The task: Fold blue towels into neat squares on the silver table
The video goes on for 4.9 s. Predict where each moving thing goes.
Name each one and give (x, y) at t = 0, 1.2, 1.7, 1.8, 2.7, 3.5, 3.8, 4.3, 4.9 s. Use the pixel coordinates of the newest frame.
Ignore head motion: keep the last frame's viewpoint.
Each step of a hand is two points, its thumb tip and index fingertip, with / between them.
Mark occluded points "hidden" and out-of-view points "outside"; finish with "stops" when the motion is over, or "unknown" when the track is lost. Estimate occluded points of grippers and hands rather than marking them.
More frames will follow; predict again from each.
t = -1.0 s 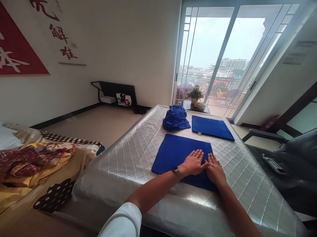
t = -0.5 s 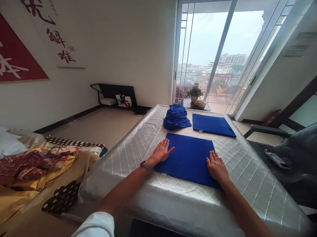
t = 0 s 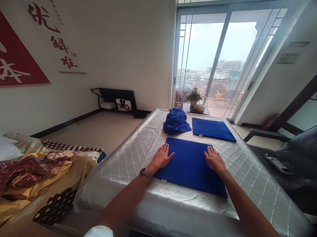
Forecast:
left hand: (174, 153)/(168, 145) (196, 151)/(191, 145) unknown

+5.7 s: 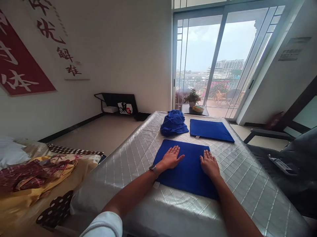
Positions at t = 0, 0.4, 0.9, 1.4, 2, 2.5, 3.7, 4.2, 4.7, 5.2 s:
left hand: (183, 156)/(180, 148) (171, 153)/(165, 146) (171, 154)/(165, 146) (197, 170)/(193, 157) (176, 168)/(173, 156) (171, 169)/(168, 157) (167, 178)/(166, 164) (167, 179)/(165, 165) (190, 176)/(187, 162) (192, 170)/(188, 158)
right hand: (201, 157)/(205, 151) (202, 156)/(205, 151) (201, 166)/(206, 158) (201, 166)/(205, 158) (202, 165)/(205, 158) (203, 174)/(207, 165) (203, 183)/(206, 171) (203, 173)/(207, 164) (202, 168)/(205, 160) (202, 168)/(205, 160)

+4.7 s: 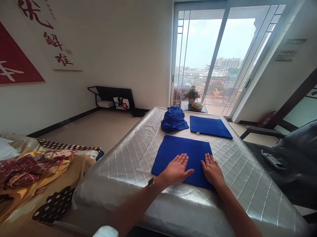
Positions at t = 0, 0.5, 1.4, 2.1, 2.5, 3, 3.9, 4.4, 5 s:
left hand: (193, 170)/(189, 158) (194, 164)/(190, 154) (171, 162)/(166, 150) (204, 160)/(199, 150) (175, 147)/(169, 140) (174, 147)/(168, 140) (204, 153)/(200, 145) (196, 145)/(190, 140) (177, 141)/(170, 136)
right hand: (203, 163)/(206, 155) (203, 163)/(206, 155) (202, 153)/(206, 148) (203, 155)/(206, 148) (203, 154)/(206, 148) (203, 148)/(205, 143) stops

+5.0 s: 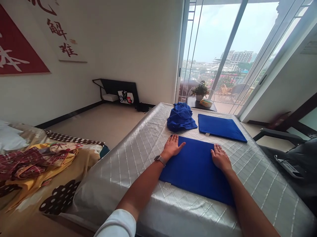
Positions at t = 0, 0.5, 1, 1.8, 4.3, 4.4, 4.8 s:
left hand: (185, 142)/(177, 135) (185, 142)/(177, 135) (190, 145)/(183, 137) (183, 155)/(177, 145) (179, 180)/(175, 163) (179, 180)/(175, 163) unknown
right hand: (212, 150)/(215, 145) (213, 155)/(216, 149) stops

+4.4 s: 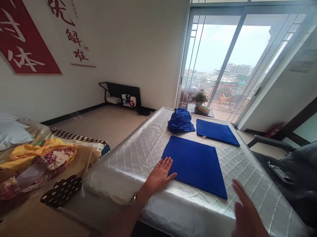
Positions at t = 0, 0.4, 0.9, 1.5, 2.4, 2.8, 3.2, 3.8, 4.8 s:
right hand: (227, 198)/(224, 184) (210, 188)/(212, 178) (211, 189)/(211, 179) (213, 190)/(214, 179) (215, 193)/(212, 191) (215, 192)/(214, 191) (219, 194)/(216, 190) (219, 195)/(217, 188) (224, 200)/(221, 189)

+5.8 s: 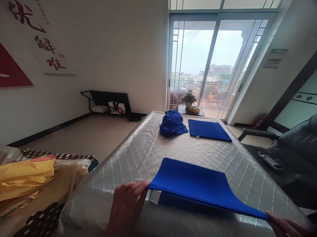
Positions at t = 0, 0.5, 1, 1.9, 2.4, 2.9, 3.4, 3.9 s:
blue square towel: (195, 184) (140, 221) (202, 174) (187, 161) (187, 162) (191, 171) (190, 172) (193, 171)
left hand: (144, 190)/(149, 183) (106, 208)/(106, 204) (157, 129)/(158, 126) (159, 168)/(160, 167) (157, 170)/(159, 166) (156, 166)/(157, 168) (167, 144)/(166, 143) (169, 140)/(166, 138)

